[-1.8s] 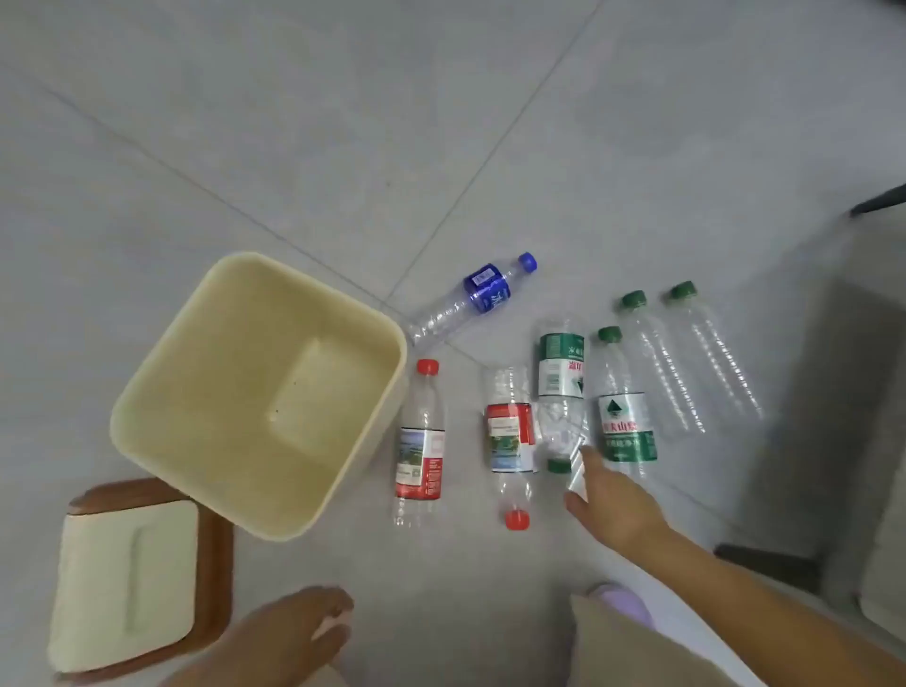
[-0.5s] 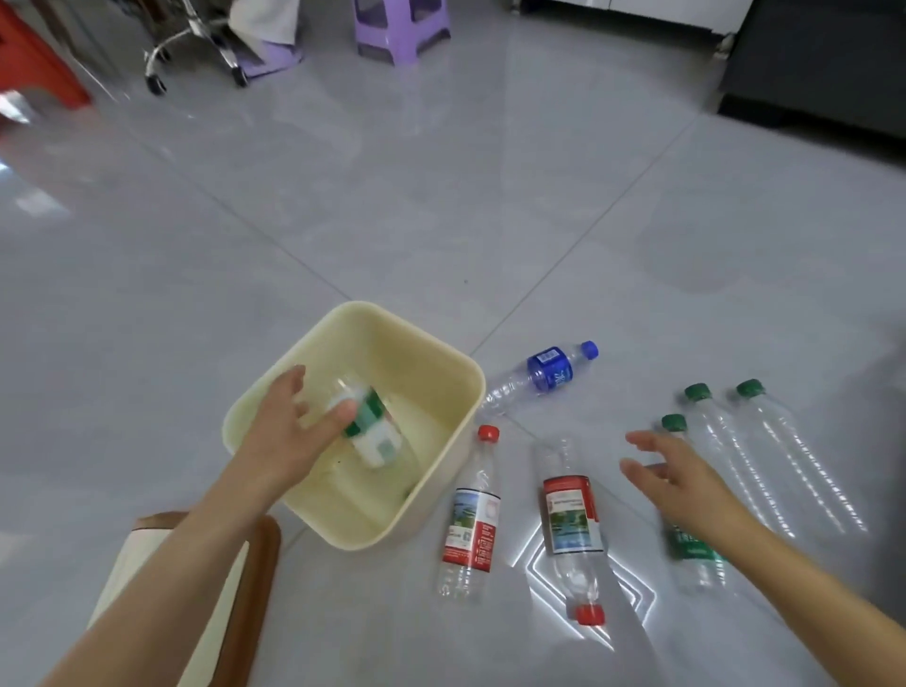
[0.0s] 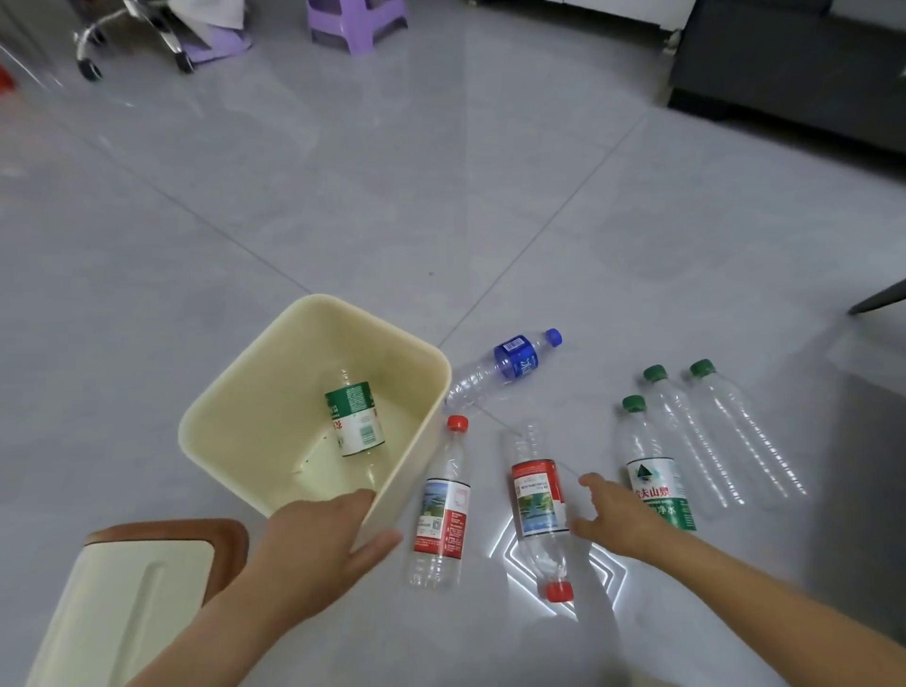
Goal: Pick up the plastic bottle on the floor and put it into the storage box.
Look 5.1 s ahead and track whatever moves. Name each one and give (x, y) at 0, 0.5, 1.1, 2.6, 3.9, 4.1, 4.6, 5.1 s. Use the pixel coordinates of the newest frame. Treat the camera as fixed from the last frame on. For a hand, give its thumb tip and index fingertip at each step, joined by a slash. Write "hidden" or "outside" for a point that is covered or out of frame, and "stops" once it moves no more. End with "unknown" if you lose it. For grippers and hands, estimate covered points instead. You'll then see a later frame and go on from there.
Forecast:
red-label plastic bottle: (539, 506) (542, 471) (287, 434) (304, 450) (289, 445) (262, 422) (310, 423) (288, 439)
red-label plastic bottle: (443, 507) (443, 507) (443, 507) (443, 507) (341, 432) (358, 439) stops
unlabeled clear bottle with green cap: (694, 442) (694, 442) (694, 442) (694, 442) (694, 442) (694, 442) (692, 446) (573, 241)
cream plastic storage box: (317, 418) (341, 412) stops
left hand: (392, 521)/(363, 525) (408, 508)/(392, 493) (196, 423)/(221, 405) (322, 454)/(293, 414) (266, 448)/(279, 408) (266, 439)/(268, 399) (288, 439)/(266, 400) (283, 433)/(276, 403)
right hand: (567, 517)/(579, 478) (539, 480)/(544, 483) (384, 383)/(399, 333) (426, 378)/(453, 309) (352, 434)/(356, 371) (507, 318)/(514, 304) (673, 472)/(720, 455) (547, 289)/(566, 258)

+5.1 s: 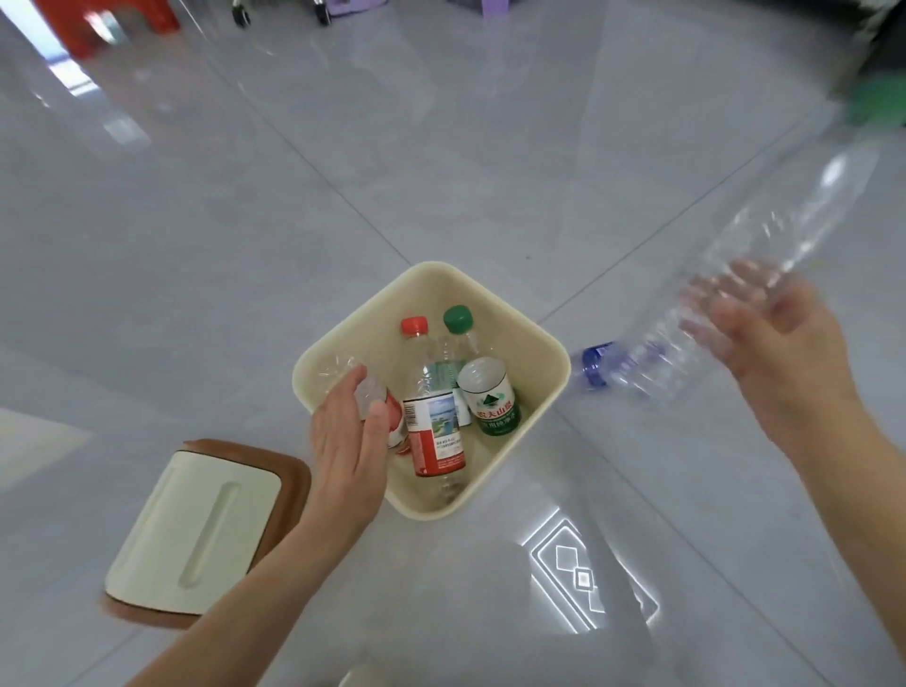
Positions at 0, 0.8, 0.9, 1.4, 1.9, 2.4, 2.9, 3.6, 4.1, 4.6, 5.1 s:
red-label plastic bottle: (372, 402) (377, 401) (387, 401) (395, 394) (345, 359) stops
red-label plastic bottle: (430, 416) (430, 416) (430, 416) (430, 416) (430, 416) (430, 416) (430, 416) (430, 416) (428, 392) (407, 463) (407, 463)
unlabeled clear bottle with green cap: (757, 248) (419, 368) (419, 368) (419, 368) (419, 368) (419, 368) (455, 371) (448, 383) (516, 437) stops
unlabeled clear bottle with green cap: (878, 545) (878, 506) (874, 502) (778, 379) (423, 377) (399, 386) (474, 507) stops
blue-label plastic bottle: (592, 368) (592, 368) (592, 368) (592, 368) (592, 368) (592, 368) (626, 380) (663, 125) (579, 220) (448, 248) (540, 312)
left hand: (372, 397)/(366, 363) (406, 417)/(364, 368) (407, 422)/(365, 369) (422, 416)/(385, 360) (284, 375)/(300, 344) (393, 307)/(351, 245) (429, 253)/(415, 290) (460, 328)/(422, 331) (440, 265)/(427, 320) (390, 266)/(378, 286) (451, 286)/(429, 337)
right hand: (705, 300)/(729, 266) (851, 514)/outside (869, 575)/outside (821, 401)/(873, 392) (398, 400)/(390, 266) (597, 352)/(617, 330) (589, 411)/(582, 362) (641, 125)/(717, 81) (537, 265)/(668, 118) (427, 271)/(511, 155) (518, 344)/(573, 202)

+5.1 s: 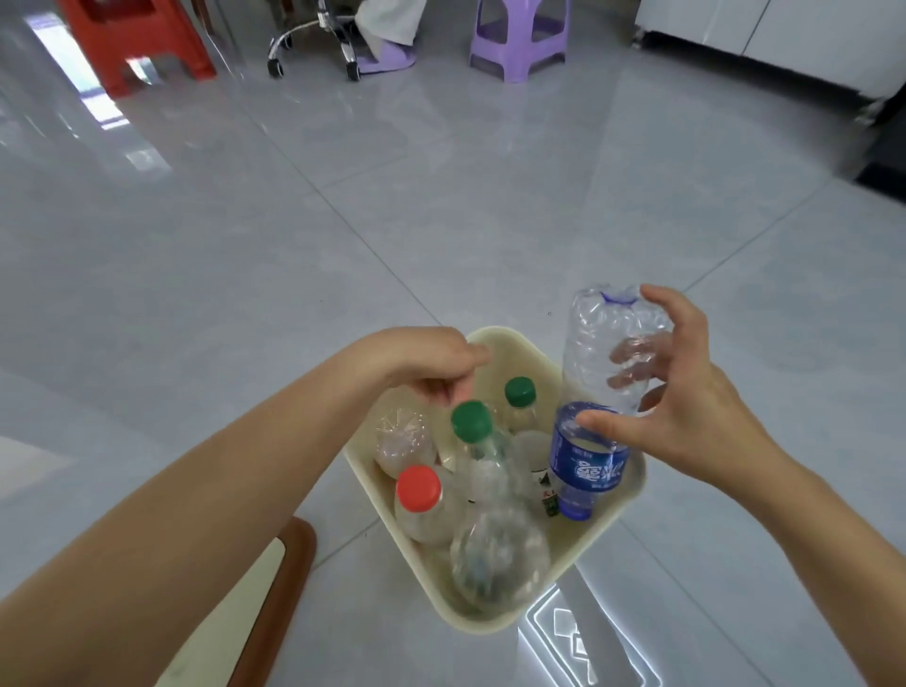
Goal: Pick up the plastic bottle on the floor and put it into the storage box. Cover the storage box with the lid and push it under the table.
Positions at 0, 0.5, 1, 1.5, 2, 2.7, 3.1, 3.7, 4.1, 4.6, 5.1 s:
green-label plastic bottle: hidden (487, 463) (477, 501) (473, 466) (473, 466) (473, 466) (473, 466) hidden hidden hidden hidden
blue-label plastic bottle: (602, 397) (581, 417) (579, 432) (530, 472) (530, 472) (530, 472) (530, 472) hidden hidden hidden hidden
cream plastic storage box: (493, 479) (493, 479) (493, 479) (493, 479) (493, 479) (493, 479) (493, 479) (493, 479) (500, 511) (507, 546) (513, 576)
cream lid with brown rim: (248, 612) (248, 612) (248, 612) (248, 612) (248, 612) (197, 613) (201, 605) (420, 490) (510, 523) (492, 530) (506, 461)
left hand: (490, 352)/(467, 407) (498, 419)/(486, 424) (493, 479)/(482, 432) (401, 390)/(432, 347) (473, 501)/(479, 412) (240, 613)/(140, 575) (201, 607)/(134, 600) (428, 453)/(382, 285) (541, 482)/(449, 405) (360, 531)/(352, 479) (359, 380)/(391, 388)
right hand: (575, 428)/(647, 288) (560, 451)/(603, 355) (588, 430)/(593, 391) (681, 435)/(599, 387) (510, 580)/(521, 445) (505, 502)/(511, 444) (540, 477)/(540, 420) (652, 332)/(580, 321) (595, 348)/(569, 385) (571, 378)/(556, 414) (617, 401)/(585, 386)

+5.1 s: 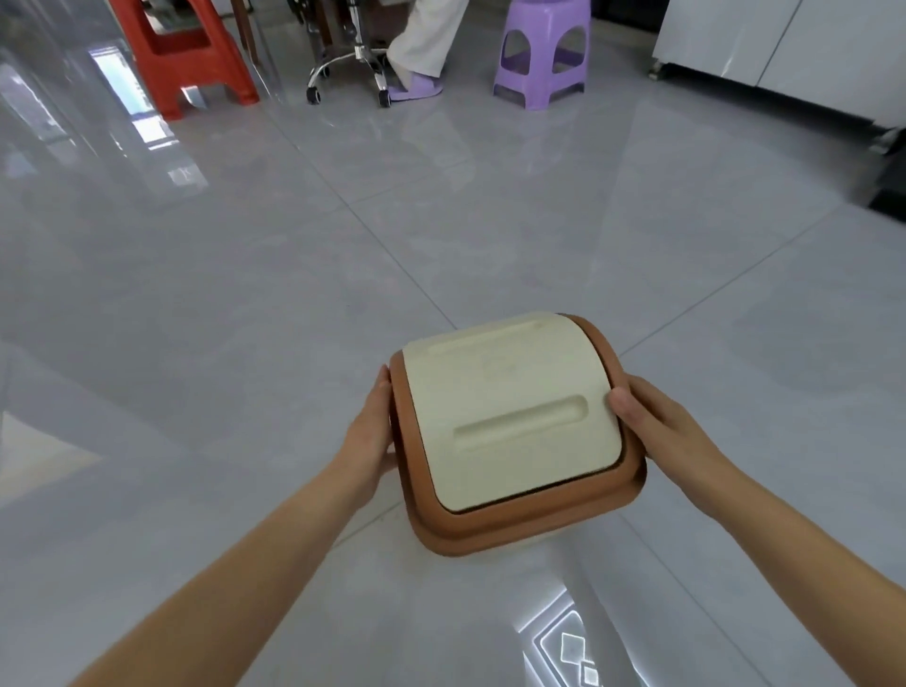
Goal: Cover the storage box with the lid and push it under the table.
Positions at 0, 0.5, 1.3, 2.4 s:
cream plastic storage box: (517, 535) (527, 532) hidden outside
cream lid with brown rim: (512, 428) (527, 415) (559, 412) outside
left hand: (388, 364)/(413, 377) (439, 356)/(444, 338) (446, 395)/(451, 364) outside
right hand: (612, 385)/(586, 377) (609, 332)/(575, 355) (634, 379)/(609, 377) outside

